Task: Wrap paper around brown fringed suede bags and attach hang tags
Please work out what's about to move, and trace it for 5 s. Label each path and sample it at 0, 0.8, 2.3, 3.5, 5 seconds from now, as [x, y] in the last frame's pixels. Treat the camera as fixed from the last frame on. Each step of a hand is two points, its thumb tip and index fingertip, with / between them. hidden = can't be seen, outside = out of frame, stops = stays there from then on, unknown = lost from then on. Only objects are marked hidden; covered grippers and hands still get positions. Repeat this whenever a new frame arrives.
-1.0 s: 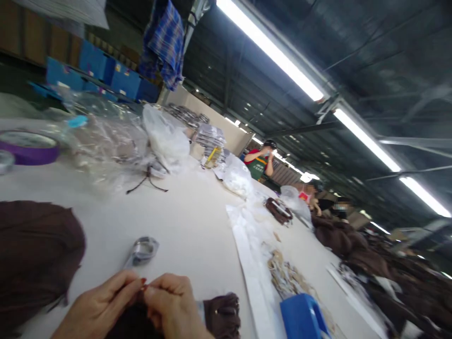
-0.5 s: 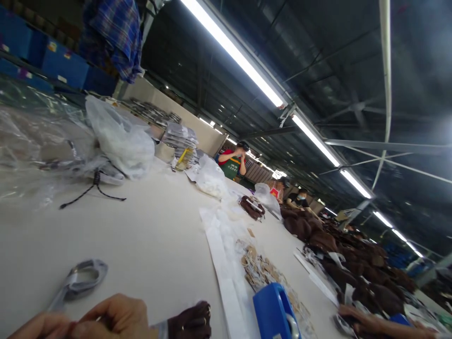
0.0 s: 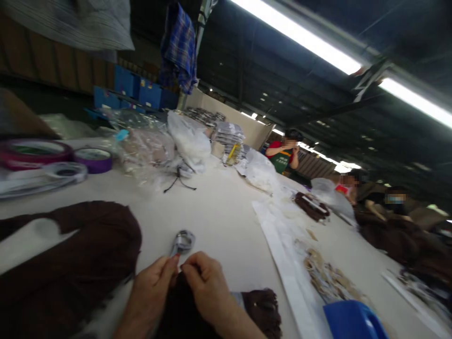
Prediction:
brown fringed suede bag: [222, 315] [217, 332] [220, 330] [216, 332] outside
brown cardboard hang tag with string: hidden [211, 270] [212, 271] [211, 272] [213, 279]
left hand: [173, 260]/[166, 282] [166, 267]/[166, 273] [167, 265]/[163, 274] [167, 260]/[169, 274] [145, 273]/[151, 278]
right hand: [185, 268]/[178, 277] [182, 276]/[180, 284] [181, 274]/[177, 282] [177, 277]/[169, 288] [181, 269]/[180, 266]

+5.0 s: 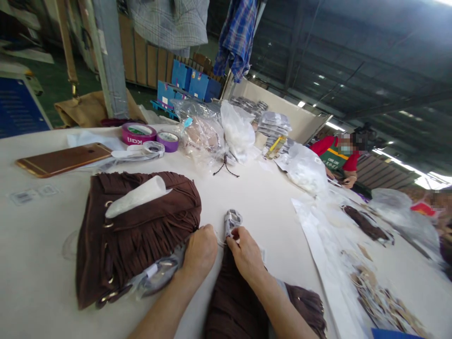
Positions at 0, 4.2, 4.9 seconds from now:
brown cardboard hang tag with string: [260, 256] [236, 245] [232, 263]
left hand: [207, 233]/[209, 238] [238, 235]/[228, 242] [222, 248]/[218, 254]
right hand: [232, 239]/[231, 237] [229, 247]/[230, 237] [227, 252]/[229, 253]

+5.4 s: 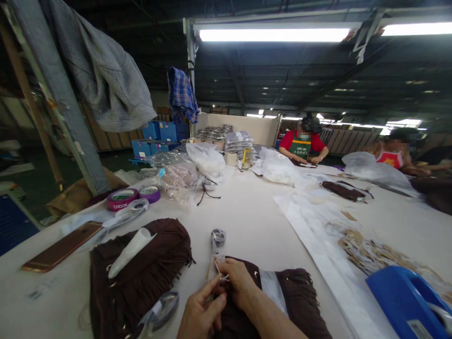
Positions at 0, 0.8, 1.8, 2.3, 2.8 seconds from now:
brown fringed suede bag: [268, 299] [268, 299] [268, 309] [268, 307] [261, 303]
brown cardboard hang tag with string: [215, 269] [209, 267] [209, 271] [204, 290] [199, 313]
left hand: [225, 292]/[222, 276] [207, 273]/[209, 272] [204, 265]/[214, 269] unknown
right hand: [212, 259]/[219, 268] [210, 276]/[213, 284] [214, 282]/[211, 287] [220, 280]/[214, 275] [253, 268]/[248, 258]

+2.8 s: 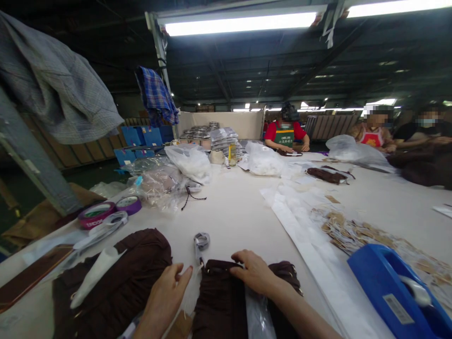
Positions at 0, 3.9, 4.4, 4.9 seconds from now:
brown fringed suede bag: [247, 301] [253, 335] outside [251, 338]
right hand: [234, 269]/[231, 258] [241, 306]/[229, 303] [240, 307]/[229, 304] [259, 325]/[247, 308]

